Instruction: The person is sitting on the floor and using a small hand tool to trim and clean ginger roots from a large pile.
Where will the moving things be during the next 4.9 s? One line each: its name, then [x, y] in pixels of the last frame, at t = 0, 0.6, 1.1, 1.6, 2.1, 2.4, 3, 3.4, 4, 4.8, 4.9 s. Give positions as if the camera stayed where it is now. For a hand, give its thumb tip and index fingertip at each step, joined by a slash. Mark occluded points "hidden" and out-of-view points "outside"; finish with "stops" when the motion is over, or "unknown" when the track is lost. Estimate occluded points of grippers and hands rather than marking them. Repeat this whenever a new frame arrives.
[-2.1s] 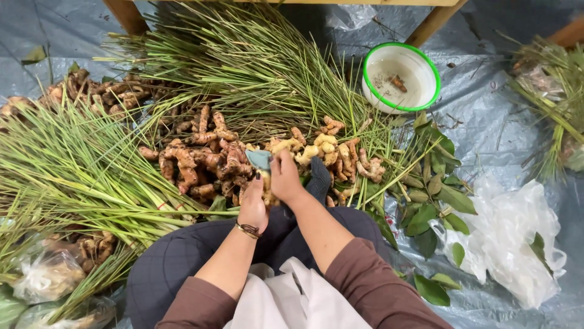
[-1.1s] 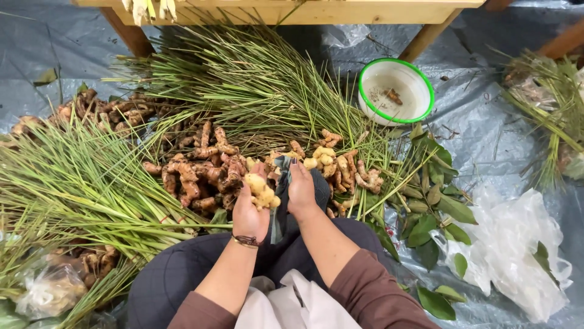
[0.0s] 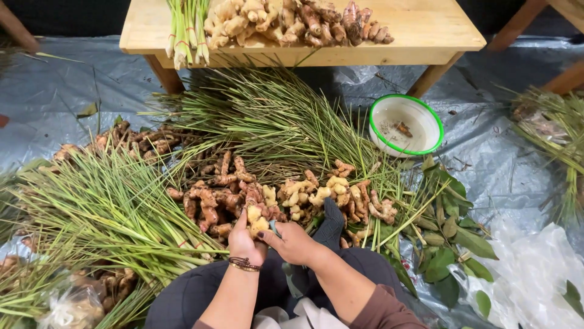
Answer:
blue-grey cloth: [290, 272] [262, 218] [298, 201] [298, 201] [298, 201] [298, 201] [298, 201] [298, 201] [298, 210] [284, 260] [287, 251]
pale yellow ginger piece: [257, 222] [250, 214] [260, 213] [264, 207] [290, 125] [292, 54] [284, 9] [287, 14] hidden hidden hidden
left hand: [243, 205]/[259, 205] [238, 207]/[251, 202] [243, 198]/[255, 196] [245, 195]/[258, 189] [270, 201]/[279, 198] [288, 217]/[293, 215] [289, 216]/[295, 214] [285, 214]/[290, 212] [278, 212]/[281, 213] [230, 183]/[229, 172] [228, 185]/[225, 183]
right hand: [262, 226]/[275, 244] [275, 233]/[264, 216] [278, 218]/[274, 197] [280, 219]/[276, 206] [304, 137]/[306, 129] [306, 72]/[308, 65] [291, 9]/[293, 6] [291, 20]/[293, 12] [286, 202]/[284, 189] [288, 248]/[289, 244] [283, 260]/[290, 248]

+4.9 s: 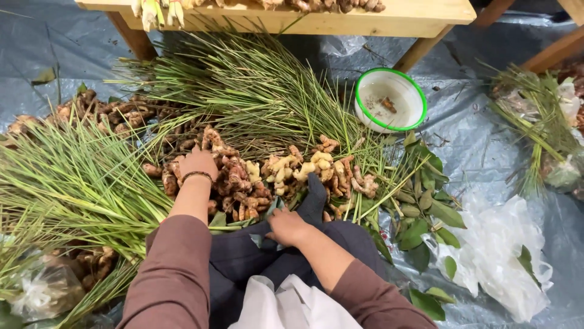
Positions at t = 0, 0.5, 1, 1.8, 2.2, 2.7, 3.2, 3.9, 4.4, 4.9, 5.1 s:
blue-grey cloth: [270, 224] [274, 164] [289, 163] [290, 163] [270, 176] [306, 161] [294, 168] [262, 181] [300, 156] [261, 201] [287, 177]
branched brown root: [215, 143] [235, 181] [272, 192] [272, 187] [265, 184] [256, 180] [268, 178] [250, 193] [255, 185] [254, 183] [251, 194]
left hand: [207, 160]/[204, 158] [244, 183]/[240, 180] [276, 193]/[273, 185] [280, 200]/[279, 193] [269, 183]/[268, 185] [244, 175]/[256, 203] [256, 182]/[268, 199] [242, 177]/[251, 183] [233, 184]/[238, 172] [253, 184]/[257, 179] [248, 175]/[266, 165]
right hand: [266, 234]/[273, 221] [281, 178]/[280, 168] [304, 156]/[298, 157] [287, 156]/[284, 165] [258, 180]/[260, 167] [319, 143]/[305, 147] [299, 149]/[292, 153] [256, 192]/[254, 181] [310, 145]/[305, 153] [250, 199]/[255, 202] [291, 171]/[285, 174]

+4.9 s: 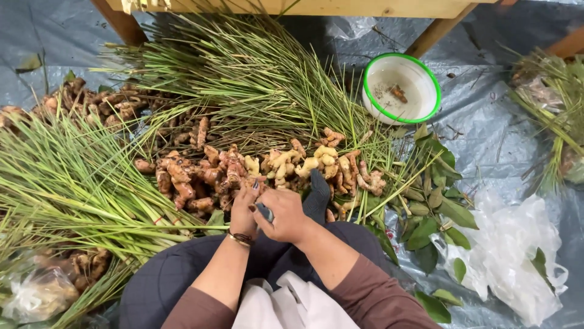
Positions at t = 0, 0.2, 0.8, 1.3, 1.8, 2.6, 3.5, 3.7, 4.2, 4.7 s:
blue-grey cloth: [265, 212] [292, 186] [286, 182] [220, 200] [263, 169] [270, 194] [262, 185] [263, 181] [285, 164] [266, 174]
branched brown root: [256, 187] [254, 201] [262, 184] [242, 178] [267, 183] hidden [248, 192] [245, 185] [223, 181] [244, 173]
left hand: [256, 187]/[260, 181] [250, 179]/[269, 167] [270, 192]/[277, 181] [225, 177]/[244, 166] [246, 181]/[248, 171] [295, 222]/[290, 230] [242, 185]/[250, 179] [251, 187]/[264, 190] [233, 186]/[250, 190] [256, 186]/[252, 176]
right hand: [253, 207]/[259, 209] [296, 176]/[290, 180] [289, 161]/[286, 177] [248, 207]/[240, 189] [259, 194]/[249, 185] [265, 191]/[274, 193] [266, 185]/[261, 172] [269, 180]/[273, 187] [287, 156]/[284, 169] [272, 178]/[273, 174]

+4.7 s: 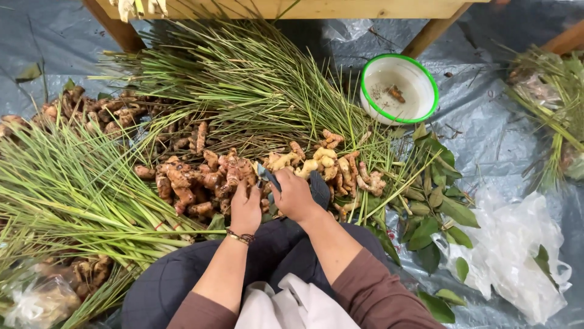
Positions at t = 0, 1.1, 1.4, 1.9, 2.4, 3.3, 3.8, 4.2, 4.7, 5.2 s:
blue-grey cloth: [266, 176] [300, 164] [301, 163] [315, 154] [273, 176] [289, 171] [291, 171] [265, 199] [252, 203] [278, 181]
branched brown root: [245, 175] [272, 182] [272, 191] [281, 195] [250, 184] [263, 199] [263, 191] [240, 199] [258, 186] [233, 183]
left hand: [256, 188]/[252, 179] [269, 194]/[266, 184] [268, 196]/[267, 191] [273, 202]/[270, 190] [249, 187]/[244, 178] [274, 202]/[270, 196] [252, 180]/[268, 182] [222, 179]/[244, 174] [239, 188]/[250, 181] [221, 176]/[225, 174]
right hand: [272, 180]/[273, 176] [298, 158]/[291, 167] [287, 167]/[287, 160] [317, 154]/[313, 161] [272, 196]/[277, 181] [282, 170]/[280, 183] [280, 158]/[267, 178] [255, 206]/[251, 198] [263, 203]/[257, 199] [289, 179]/[283, 182]

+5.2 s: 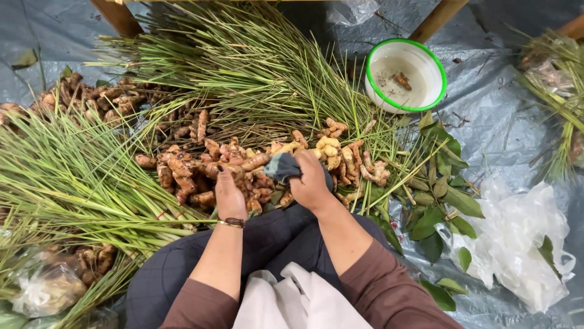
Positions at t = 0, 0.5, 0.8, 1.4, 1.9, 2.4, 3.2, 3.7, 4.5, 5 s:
blue-grey cloth: [282, 166] [285, 163] [273, 164] [316, 148] [292, 153] [284, 193] [284, 193] [284, 193] [284, 193] [271, 184]
branched brown root: [235, 168] [274, 186] [263, 185] [243, 174] [265, 178] [255, 170] [368, 49] outside hidden hidden
reddish knobby root: [234, 153] [234, 153] [234, 153] [234, 153] [234, 153] [234, 153] [234, 153] [234, 153] [234, 153] [232, 165]
left hand: [223, 161]/[227, 159] [270, 182]/[280, 191] [263, 178]/[266, 197] [241, 169]/[250, 183] [265, 177]/[265, 180] [232, 168]/[245, 186] [234, 161]/[220, 152] [229, 167]/[219, 154] [213, 169]/[204, 159] [242, 174]/[233, 163]
right hand: [293, 165]/[287, 168] [282, 174]/[289, 188] [269, 176]/[269, 161] [335, 134]/[323, 141] [293, 153]/[288, 160] [288, 168]/[270, 157] [375, 88]/[392, 61] outside [314, 89]/[308, 83] [285, 190]/[291, 186]

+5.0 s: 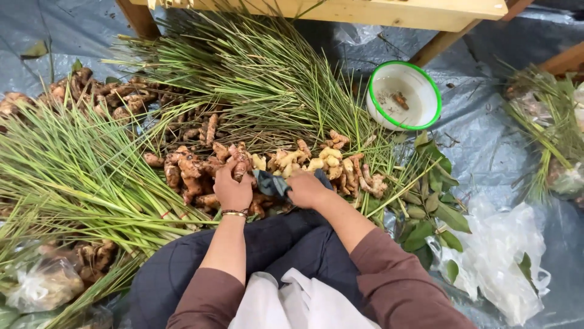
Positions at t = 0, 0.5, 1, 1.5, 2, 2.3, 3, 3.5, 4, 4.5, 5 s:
blue-grey cloth: [272, 185] [272, 171] [310, 165] [295, 162] [256, 167] [263, 175] [261, 179] [266, 182] [275, 175] [269, 176] [277, 165]
reddish knobby root: [240, 163] [266, 186] [269, 162] [285, 169] [251, 174] [251, 183] [252, 170] [263, 171] [265, 186] [256, 174] [266, 183]
left hand: [246, 173]/[237, 162] [277, 185]/[273, 177] [271, 177]/[260, 164] [279, 184]/[276, 155] [244, 176]/[266, 163] [234, 174]/[254, 173] [238, 170]/[262, 171] [251, 164]/[261, 172] [279, 195]/[272, 178] [247, 178]/[252, 160] [258, 182]/[258, 173]
right hand: [286, 191]/[291, 188] [273, 179]/[270, 161] [302, 163]/[305, 151] [290, 158]/[287, 165] [254, 189]/[259, 156] [266, 185]/[263, 175] [253, 193]/[259, 178] [267, 196]/[268, 202] [279, 164]/[279, 176] [261, 178]/[261, 167] [281, 166]/[278, 163]

